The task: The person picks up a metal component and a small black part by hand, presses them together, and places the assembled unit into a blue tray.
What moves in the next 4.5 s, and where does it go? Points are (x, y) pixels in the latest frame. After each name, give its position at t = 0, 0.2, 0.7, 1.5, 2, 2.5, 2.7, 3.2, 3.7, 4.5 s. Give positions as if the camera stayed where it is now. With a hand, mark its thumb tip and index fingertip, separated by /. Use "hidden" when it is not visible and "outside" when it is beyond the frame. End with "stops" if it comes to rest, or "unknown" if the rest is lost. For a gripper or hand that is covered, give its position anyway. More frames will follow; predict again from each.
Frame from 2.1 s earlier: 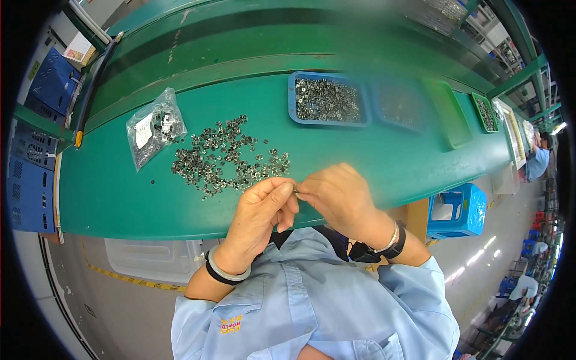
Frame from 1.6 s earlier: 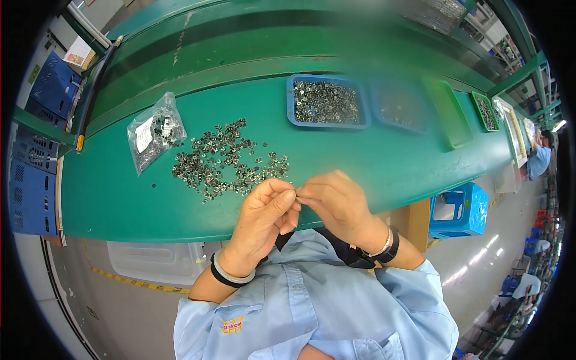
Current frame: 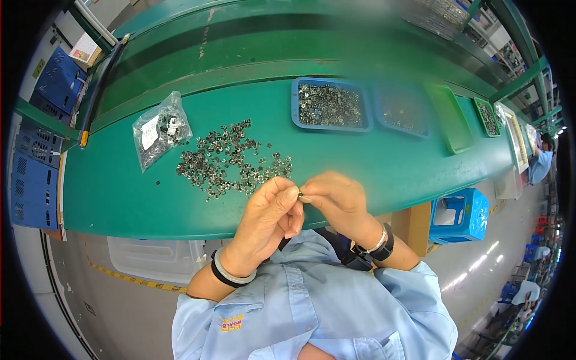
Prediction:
small metal component: hidden hidden hidden (289, 159) (311, 153) (307, 153) (305, 152) (305, 207) (306, 204) (307, 251)
left hand: (289, 187)/(296, 194) (283, 183)/(294, 191) (266, 181)/(277, 183) (267, 185)/(277, 185) (274, 180)/(283, 180) (269, 181)/(278, 180) (270, 181)/(278, 180) (268, 182)/(277, 181) (267, 183)/(277, 182) (296, 244)/(306, 237)
right hand: (304, 197)/(304, 190) (304, 194)/(305, 188) (337, 108)/(336, 102) (297, 160)/(295, 152) (320, 157)/(318, 149) (326, 153)/(325, 146) (316, 156)/(315, 149) (326, 157)/(322, 149) (313, 212)/(310, 199) (311, 242)/(309, 236)

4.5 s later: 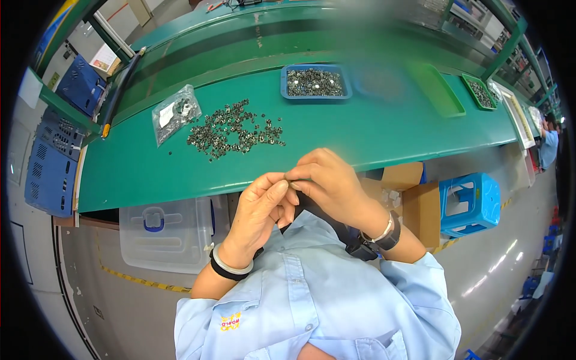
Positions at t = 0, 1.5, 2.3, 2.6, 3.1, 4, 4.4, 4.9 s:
small metal component: (289, 183) (194, 163) (273, 136) (274, 135) (287, 133) (287, 138) stops
left hand: (281, 182)/(292, 180) (195, 167)/(202, 163) (266, 144)/(281, 146) (267, 142)/(279, 142) (279, 141)/(291, 141) (281, 143)/(288, 144) stops
right hand: (298, 186)/(293, 175) (342, 135)/(341, 129) (284, 150)/(282, 136) (285, 147)/(284, 136) (296, 145)/(295, 133) (295, 149)/(294, 137) stops

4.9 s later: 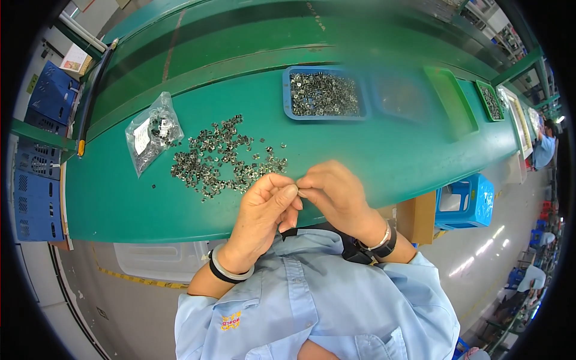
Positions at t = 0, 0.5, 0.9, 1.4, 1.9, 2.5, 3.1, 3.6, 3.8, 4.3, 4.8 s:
small metal component: hidden hidden hidden hidden hidden hidden (287, 160) (292, 180) (294, 188) stops
left hand: (288, 186)/(293, 189) (286, 187)/(289, 192) (289, 186)/(290, 192) (282, 188)/(289, 192) (286, 192)/(291, 193) (267, 189)/(276, 189) (270, 190)/(280, 191) (282, 184)/(291, 188) stops
right hand: (304, 191)/(305, 183) (303, 197)/(304, 190) (305, 193)/(307, 187) (299, 198)/(304, 191) (298, 201)/(303, 194) (325, 101)/(329, 95) (293, 163)/(294, 150) (303, 194)/(272, 170) (301, 194)/(280, 168) (304, 192)/(302, 182) (300, 194)/(300, 185)

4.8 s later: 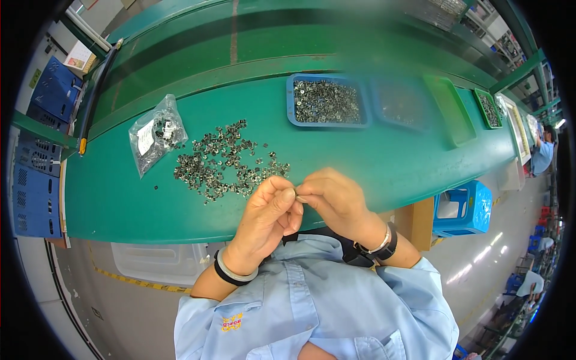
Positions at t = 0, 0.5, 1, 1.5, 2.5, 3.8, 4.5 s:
small metal component: hidden hidden hidden hidden hidden (299, 176) (288, 191)
left hand: (285, 189)/(292, 190) (286, 190)/(289, 193) (281, 195)/(290, 196) (287, 198)/(289, 202) (268, 177)/(279, 183) (266, 189)/(279, 189) (277, 188)/(288, 188)
right hand: (302, 198)/(302, 190) (304, 196)/(303, 190) (300, 205)/(302, 196) (300, 207)/(301, 200) (318, 147)/(318, 144) (304, 183)/(301, 174) (297, 195)/(296, 187)

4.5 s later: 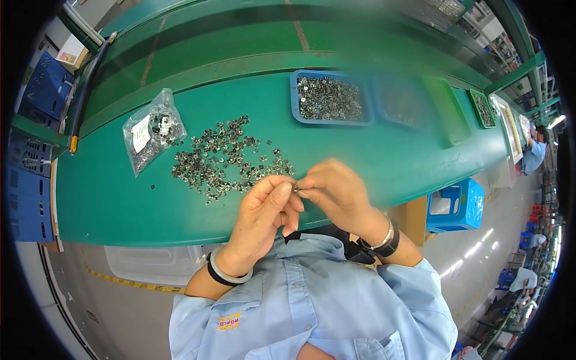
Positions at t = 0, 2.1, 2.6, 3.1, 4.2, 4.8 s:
left hand: (285, 187)/(295, 186) (286, 192)/(291, 194) (286, 185)/(297, 190) (253, 177)/(263, 174) (288, 187)/(300, 192) (288, 186)/(298, 192)
right hand: (304, 193)/(304, 185) (300, 201)/(304, 194) (303, 195)/(307, 187) (344, 98)/(345, 91) (303, 202)/(306, 188) (307, 196)/(309, 188)

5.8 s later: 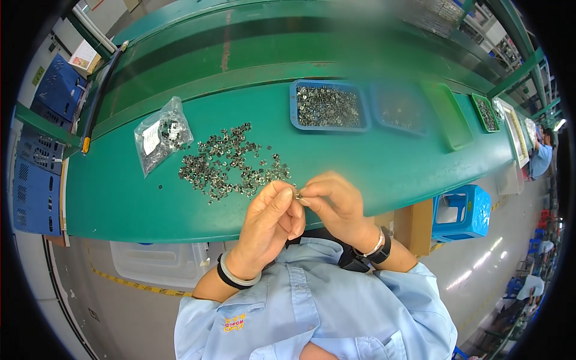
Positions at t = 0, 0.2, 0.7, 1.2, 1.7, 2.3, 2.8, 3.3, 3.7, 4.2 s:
small metal component: hidden hidden hidden hidden (291, 185) (290, 187) (294, 191) (293, 189) (296, 188) (301, 191)
left hand: (285, 191)/(293, 193) (287, 193)/(295, 193) (287, 196)/(292, 195) (286, 189)/(294, 193) (265, 180)/(275, 178) (257, 186)/(265, 183) (289, 190)/(301, 195) (286, 186)/(297, 194) (287, 184)/(296, 190) (289, 187)/(294, 194)
right hand: (301, 200)/(305, 194) (303, 202)/(307, 192) (300, 204)/(305, 196) (303, 199)/(305, 192) (332, 125)/(334, 119) (302, 195)/(302, 184) (306, 198)/(305, 189) (302, 195)/(303, 187) (307, 193)/(307, 185) (306, 197)/(308, 189)

